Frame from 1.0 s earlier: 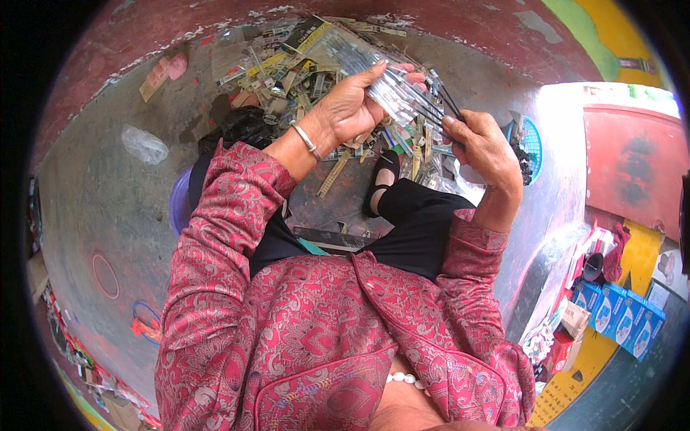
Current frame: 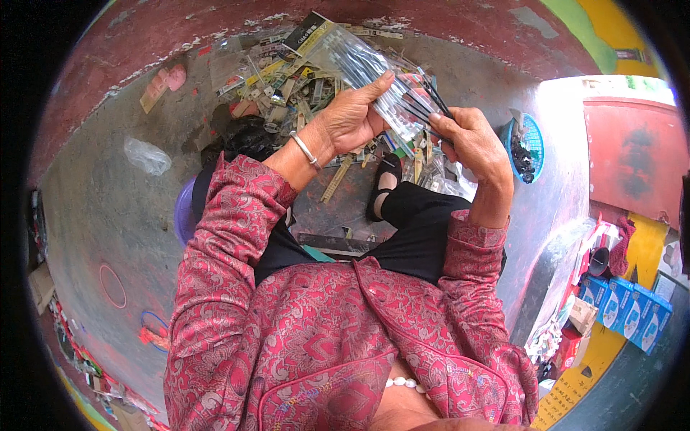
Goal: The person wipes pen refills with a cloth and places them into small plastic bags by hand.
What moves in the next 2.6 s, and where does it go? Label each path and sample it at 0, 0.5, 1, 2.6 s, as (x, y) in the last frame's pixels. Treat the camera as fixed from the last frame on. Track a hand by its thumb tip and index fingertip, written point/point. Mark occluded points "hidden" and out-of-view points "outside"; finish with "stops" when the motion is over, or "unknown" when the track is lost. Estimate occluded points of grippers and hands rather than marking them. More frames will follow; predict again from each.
clear plastic bag of pen refills: (358, 70) (360, 69) (365, 74) (350, 83)
bunch of black pen refills: (437, 99) (441, 98) (444, 101) (437, 74)
left hand: (391, 72)/(417, 79) (392, 73)/(418, 83) (388, 74)/(413, 85) (377, 73)/(392, 76)
right hand: (433, 115)/(437, 138) (432, 106)/(439, 120) (434, 110)/(444, 122) (453, 85)/(445, 88)

